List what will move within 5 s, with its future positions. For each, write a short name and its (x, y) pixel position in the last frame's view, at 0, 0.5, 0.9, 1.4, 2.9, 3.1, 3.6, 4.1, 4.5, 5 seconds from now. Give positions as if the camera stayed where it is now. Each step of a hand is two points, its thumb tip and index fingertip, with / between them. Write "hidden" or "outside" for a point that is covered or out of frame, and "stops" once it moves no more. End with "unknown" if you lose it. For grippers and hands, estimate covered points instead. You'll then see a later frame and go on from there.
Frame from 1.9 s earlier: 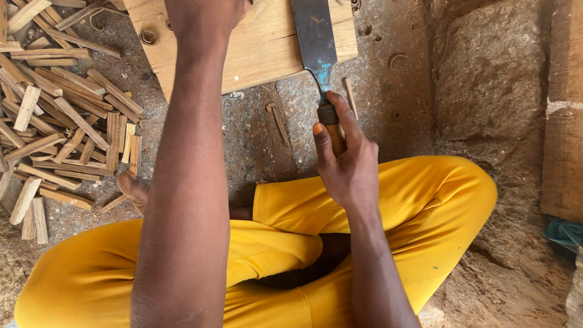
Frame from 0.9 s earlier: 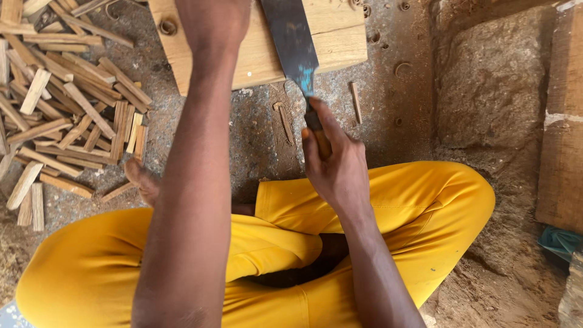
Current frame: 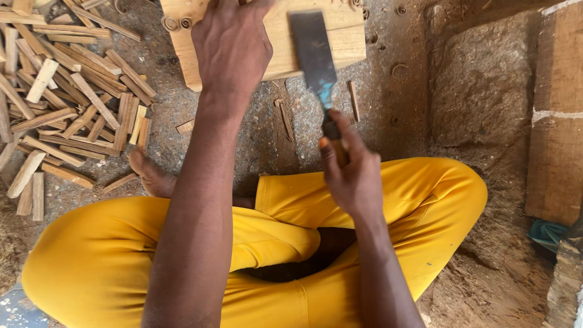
wide flat chisel with wooden handle: (323, 89) (300, 85) (300, 85) (300, 84) (307, 88) (306, 85) (307, 84) (307, 83) (313, 80) (315, 77)
left hand: (253, 11)/outside (249, 14)/outside (251, 12)/outside (253, 11)/(256, 0) (253, 13)/(255, 6) (253, 12)/(256, 9) (256, 7)/(252, 5) (257, 6)/(253, 6) (255, 6)/(251, 7) (255, 14)/(262, 6)
right hand: (325, 136)/(332, 109) (305, 138)/(313, 107) (303, 138)/(312, 106) (304, 138)/(313, 106) (314, 138)/(321, 110) (313, 134)/(320, 108) (312, 134)/(321, 108) (313, 133)/(322, 108) (323, 126)/(328, 102) (325, 124)/(330, 99)

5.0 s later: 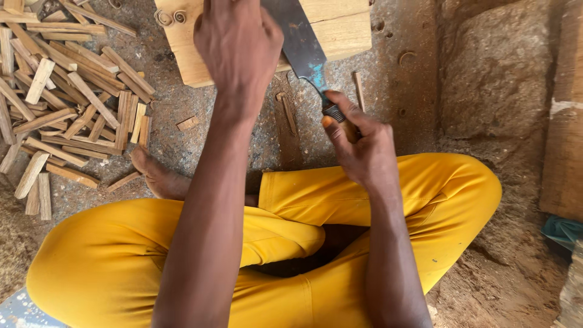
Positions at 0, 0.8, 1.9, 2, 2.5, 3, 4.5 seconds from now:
wide flat chisel with wooden handle: (315, 72) (334, 82) (311, 75) (312, 74) (313, 74) (314, 73) (312, 39)
left hand: (252, 5)/outside (245, 27)/outside (251, 17)/outside (251, 17)/outside (250, 15)/outside (250, 17)/(255, 3) (235, 13)/(239, 12)
right hand: (326, 120)/(331, 95) (334, 131)/(345, 106) (319, 126)/(327, 99) (319, 124)/(327, 97) (319, 126)/(328, 99) (321, 124)/(328, 97) (313, 94)/(319, 64)

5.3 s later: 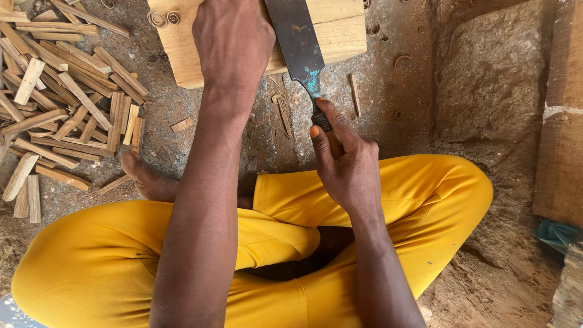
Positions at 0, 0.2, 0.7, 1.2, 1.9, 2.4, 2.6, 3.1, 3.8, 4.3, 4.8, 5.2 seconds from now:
wide flat chisel with wooden handle: (311, 78) (311, 79) (310, 76) (309, 76) (308, 73) (290, 33) (293, 34) (329, 59) (313, 80) (312, 76) (307, 67) (294, 49)
left hand: (253, 16)/outside (252, 13)/outside (256, 13)/(250, 2) (256, 13)/(251, 6) (269, 56)/(283, 10) (262, 28)/(256, 3) (263, 18)/outside (236, 23)/outside (252, 28)/outside (256, 21)/outside (258, 25)/outside (258, 40)/outside
right hand: (314, 131)/(323, 103) (313, 131)/(322, 102) (313, 129)/(322, 101) (313, 130)/(321, 100) (310, 123)/(316, 93) (294, 88)/(299, 56) (293, 89)/(301, 56) (329, 110)/(340, 84) (317, 132)/(326, 104) (315, 128)/(324, 100) (310, 116)/(316, 86) (295, 95)/(302, 63)

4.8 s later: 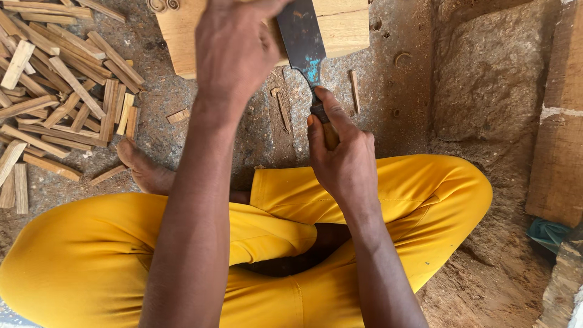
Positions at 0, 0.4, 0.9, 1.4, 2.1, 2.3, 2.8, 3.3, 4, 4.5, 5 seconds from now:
wide flat chisel with wooden handle: (311, 67) (297, 49) (325, 51) (334, 76) (311, 78) (308, 77) (308, 75) (307, 76) (307, 76) (307, 76) (316, 72)
left hand: (261, 25)/outside (260, 39)/(276, 0) (270, 3)/outside outside (256, 11)/(252, 5) (258, 9)/(253, 6) (256, 9)/(253, 10) (259, 10)/(254, 13) (257, 11)/(254, 15) (262, 10)/(253, 13) (259, 10)/(253, 9)
right hand: (313, 115)/(319, 86) (298, 94)/(305, 63) (319, 103)/(328, 76) (331, 120)/(344, 96) (314, 129)/(323, 102) (312, 129)/(320, 101) (312, 127)/(320, 100) (310, 129)/(320, 101) (312, 129)/(320, 101) (312, 128)/(320, 99) (323, 118)/(331, 92)

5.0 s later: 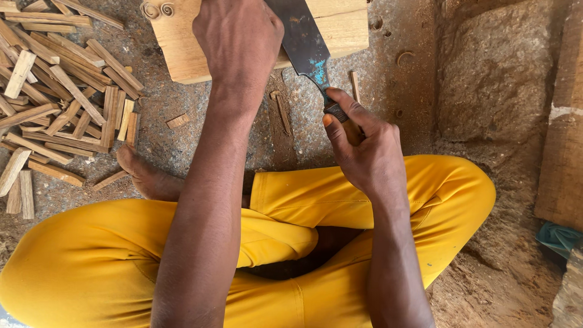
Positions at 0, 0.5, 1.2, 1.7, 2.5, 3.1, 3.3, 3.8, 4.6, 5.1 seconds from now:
wide flat chisel with wooden handle: (318, 71) (309, 76) (301, 30) (318, 35) (316, 68) (293, 25) (295, 26) (333, 73) (319, 72) (308, 77)
left hand: (259, 4)/(252, 2) (268, 34)/(283, 12) (275, 7)/(276, 23) outside/(245, 5) outside/(254, 19) (263, 8)/(263, 20) (263, 3)/(261, 13) outside outside outside
right hand: (324, 120)/(333, 93) (313, 128)/(319, 100) (295, 83)/(302, 51) (318, 93)/(326, 64) (320, 120)/(327, 93) (294, 86)/(301, 57) (296, 81)/(303, 50) (326, 122)/(339, 95) (316, 130)/(327, 99) (312, 137)/(319, 102)

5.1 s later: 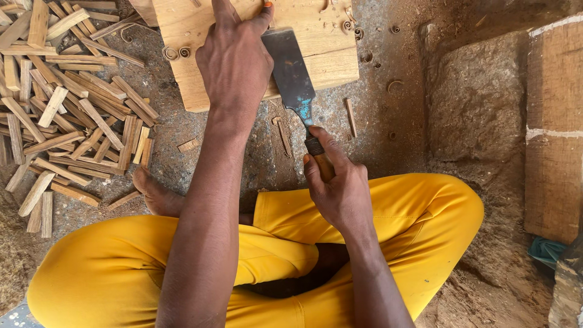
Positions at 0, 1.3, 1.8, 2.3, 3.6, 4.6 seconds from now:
wide flat chisel with wooden handle: (302, 106) (297, 104) (299, 106) (298, 105) (297, 102) (331, 102)
left hand: (255, 38)/(262, 15) (255, 38)/(262, 9) (254, 41)/(261, 9) (259, 42)/(260, 12) (268, 75)/(281, 50) (244, 58)/(262, 5)
right hand: (307, 158)/(313, 127) (304, 157)/(308, 125) (306, 156)/(309, 126) (304, 156)/(309, 126) (302, 148)/(306, 120) (330, 149)/(338, 124)

